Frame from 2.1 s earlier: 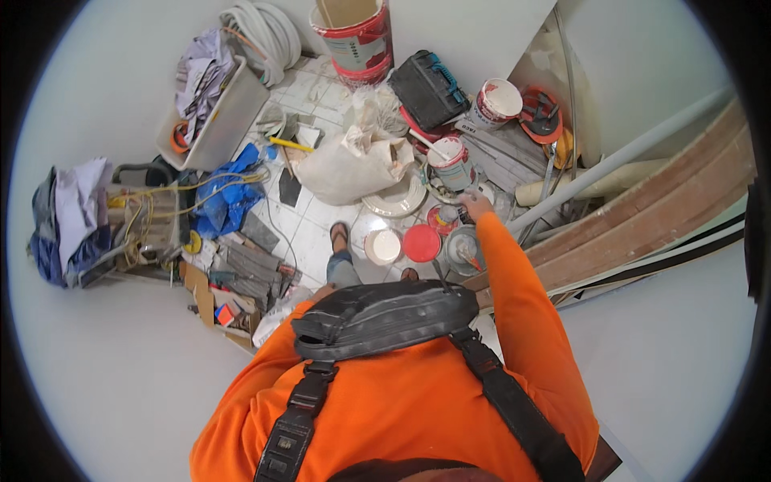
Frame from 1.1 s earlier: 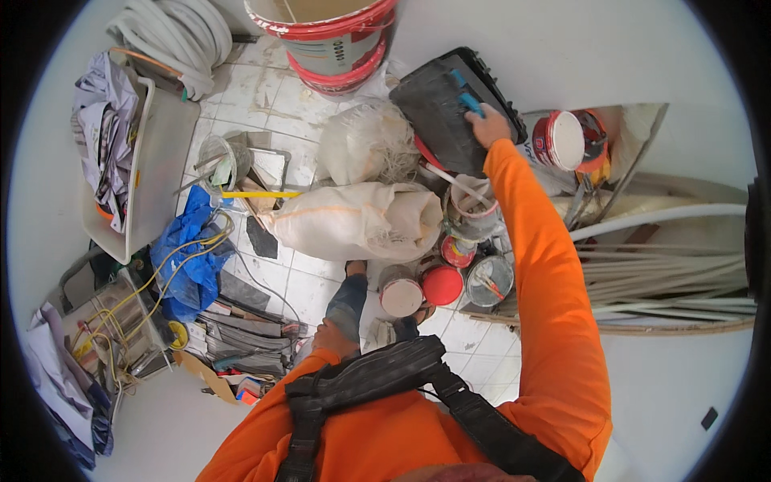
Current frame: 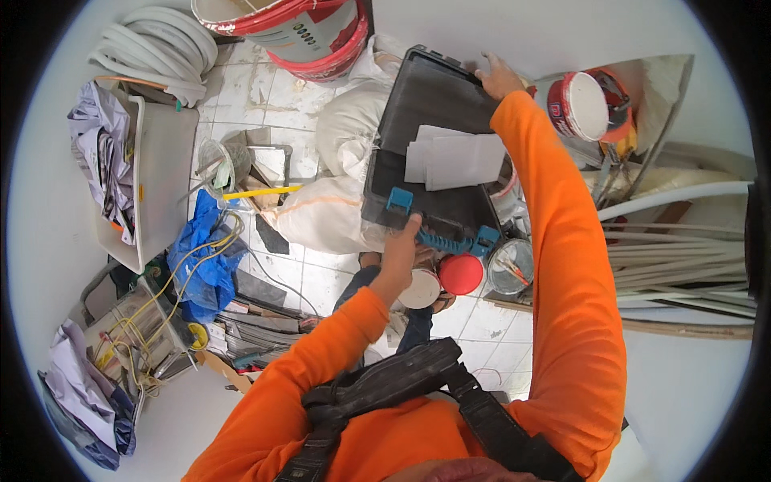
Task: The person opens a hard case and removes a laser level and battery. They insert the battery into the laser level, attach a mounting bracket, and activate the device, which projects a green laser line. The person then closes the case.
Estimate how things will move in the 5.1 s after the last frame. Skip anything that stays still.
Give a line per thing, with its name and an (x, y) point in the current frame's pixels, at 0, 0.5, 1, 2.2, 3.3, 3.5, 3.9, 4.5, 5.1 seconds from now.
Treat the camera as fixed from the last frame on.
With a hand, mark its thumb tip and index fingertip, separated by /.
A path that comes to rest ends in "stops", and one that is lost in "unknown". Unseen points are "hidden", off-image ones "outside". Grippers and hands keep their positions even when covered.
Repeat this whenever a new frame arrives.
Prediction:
black hard case with teal handle: (434, 163) (421, 190) (409, 221) (507, 377) (521, 391) (523, 380) (536, 347) (550, 339) (548, 340)
white metal bracket plate: hidden hidden (515, 280) (515, 280) (515, 280) (515, 280) (515, 280) (515, 280) (548, 288)
left hand: (415, 216)/(420, 222) (404, 251)/(405, 241) (393, 271)/(394, 259) (452, 362)/(452, 355) (527, 375)/(526, 374) (527, 366)/(526, 365) (518, 345)/(519, 343) (524, 330)/(520, 327) (558, 320)/(558, 311)
right hand: (468, 69)/(475, 54) (475, 102)/(479, 89) (459, 204)/(467, 191) (561, 452)/(565, 455) (538, 447)/(538, 449) (541, 434)/(542, 436) (559, 388)/(563, 388) (574, 355)/(577, 355) (569, 359)/(574, 363)

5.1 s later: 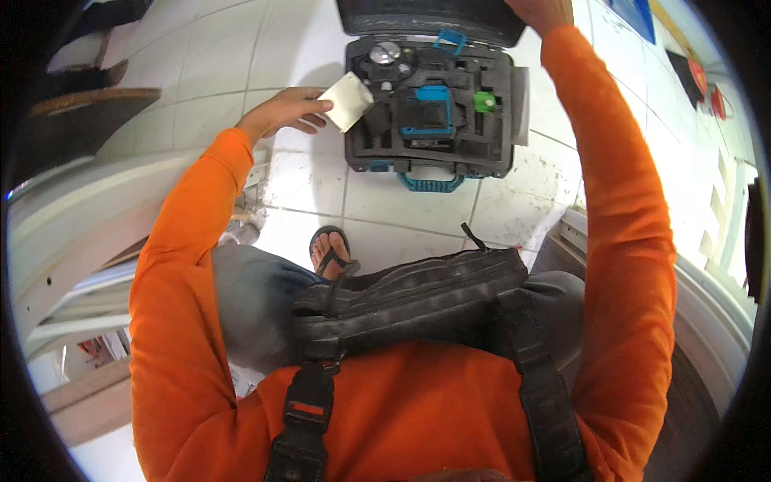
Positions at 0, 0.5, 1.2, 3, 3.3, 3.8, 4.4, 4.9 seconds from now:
white metal bracket plate: (346, 101) (313, 176) stops
teal plastic latch: (449, 42) (449, 42) (449, 42) (532, 77) (532, 102) (531, 136) (528, 170) (531, 161)
white paper sheets: (520, 106) (526, 105) (524, 91) hidden hidden hidden hidden hidden
left hand: (332, 103)/(329, 98) (298, 175)/(300, 169) (373, 96)/(372, 81) (354, 37)/(356, 29) (477, 73)/(471, 56) (449, 67)/(455, 54) (408, 68)/(412, 50) (406, 72)/(412, 42)
right hand: outside (525, 94)/(534, 95) (500, 127)/(519, 118) (534, 60)/(525, 48) (517, 91)/(499, 69) (525, 87)/(532, 95) (526, 161)/(524, 164) (497, 120)/(521, 111)

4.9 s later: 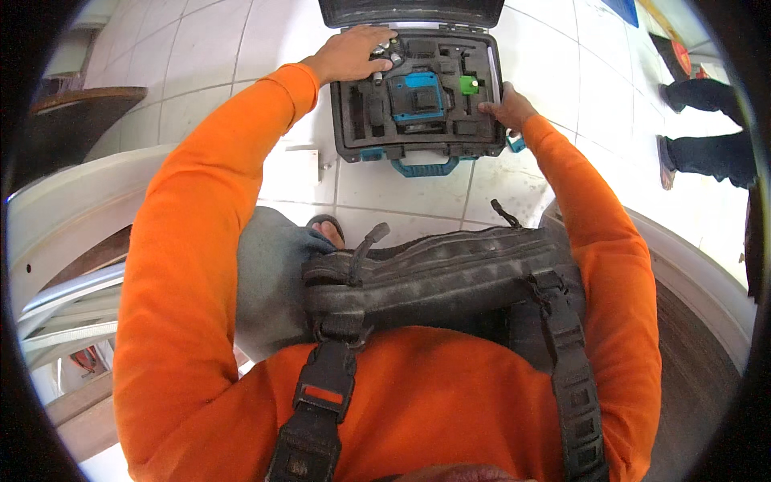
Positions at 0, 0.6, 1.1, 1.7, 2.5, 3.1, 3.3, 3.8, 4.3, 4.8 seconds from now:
white metal bracket plate: (300, 166) (300, 166) (296, 151) (340, 109) (346, 122) (347, 118) (347, 119) stops
small black battery: hidden (312, 96) (280, 107) (280, 107) (280, 107) (280, 107) (280, 107) (282, 89) (285, 72) hidden
left hand: (386, 62)/(390, 33) (317, 112)/(314, 97) (300, 176)/(291, 132) (347, 114)/(344, 109) (351, 112)/(331, 120) (357, 112)/(336, 98) (360, 112)/(342, 113) (317, 94)/(306, 90) (301, 77)/(292, 71) (356, 149)/(360, 109)
right hand: (477, 103)/(499, 93) (533, 99)/(534, 94) (540, 111)/(540, 110) (451, 73)/(450, 69) (480, 81)/(479, 81) (478, 77)/(480, 80) (477, 77)/(479, 78) (492, 70)/(492, 71) (534, 125)/(534, 125) (513, 111)/(514, 109)

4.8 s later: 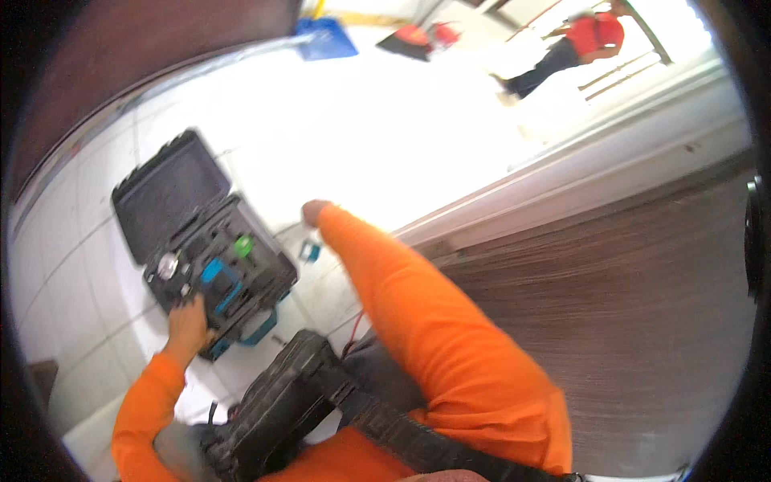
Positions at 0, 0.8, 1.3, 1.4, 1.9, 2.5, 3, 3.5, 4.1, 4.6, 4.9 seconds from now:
blue and black laser level: (220, 284) (220, 284) (220, 284) (220, 284) (220, 284) (220, 284) (220, 284) (221, 283) (219, 269) (261, 198) (259, 185)
black mounting base with silver dial: (167, 268) (167, 268) (167, 268) (167, 268) (167, 268) (167, 268) (167, 268) (179, 255) (180, 252) (166, 237) (183, 233)
left hand: (221, 333)/(205, 301) (221, 327)/(202, 298) (221, 302)/(209, 293) (214, 298)/(203, 291) (184, 255)/(175, 236) (228, 271)/(219, 269) (201, 272)/(199, 272) (177, 249)/(169, 233) (191, 258)/(181, 233) (169, 228)/(156, 211) (184, 220)/(180, 199)
right hand: (315, 221)/(316, 219) (317, 206)/(319, 185) (368, 51)/(366, 48) (303, 137)/(299, 138) (271, 215)/(273, 213) (253, 304)/(262, 304) (248, 214)/(253, 213) (242, 278)/(219, 261) (246, 246)/(237, 229) (287, 173)/(277, 180) (288, 165)/(275, 170)

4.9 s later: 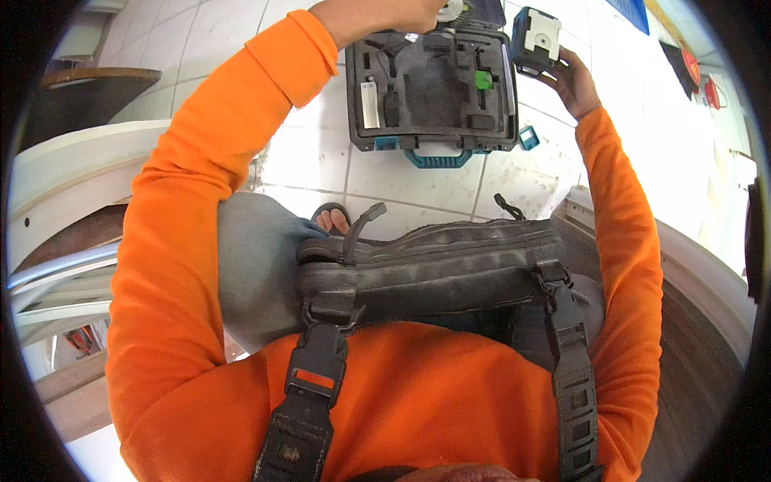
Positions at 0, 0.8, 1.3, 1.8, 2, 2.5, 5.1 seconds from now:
blue and black laser level: (535, 41) (538, 46) (534, 53) (526, 56) (525, 58) (489, 54) hidden
black mounting base with silver dial: (443, 12) (450, 97) (438, 91) (431, 92) (431, 92) (431, 92) hidden
left hand: (439, 6)/outside (447, 106)/(449, 78) (430, 100)/(430, 74) (385, 46)/(391, 25) (388, 61)/(396, 38) (481, 42)/(472, 49) unknown
right hand: (561, 49)/(541, 43) (571, 55)/(545, 48) (568, 56)/(542, 51) (560, 53)/(535, 49) (555, 53)/(534, 50) (515, 47)/(515, 47) unknown

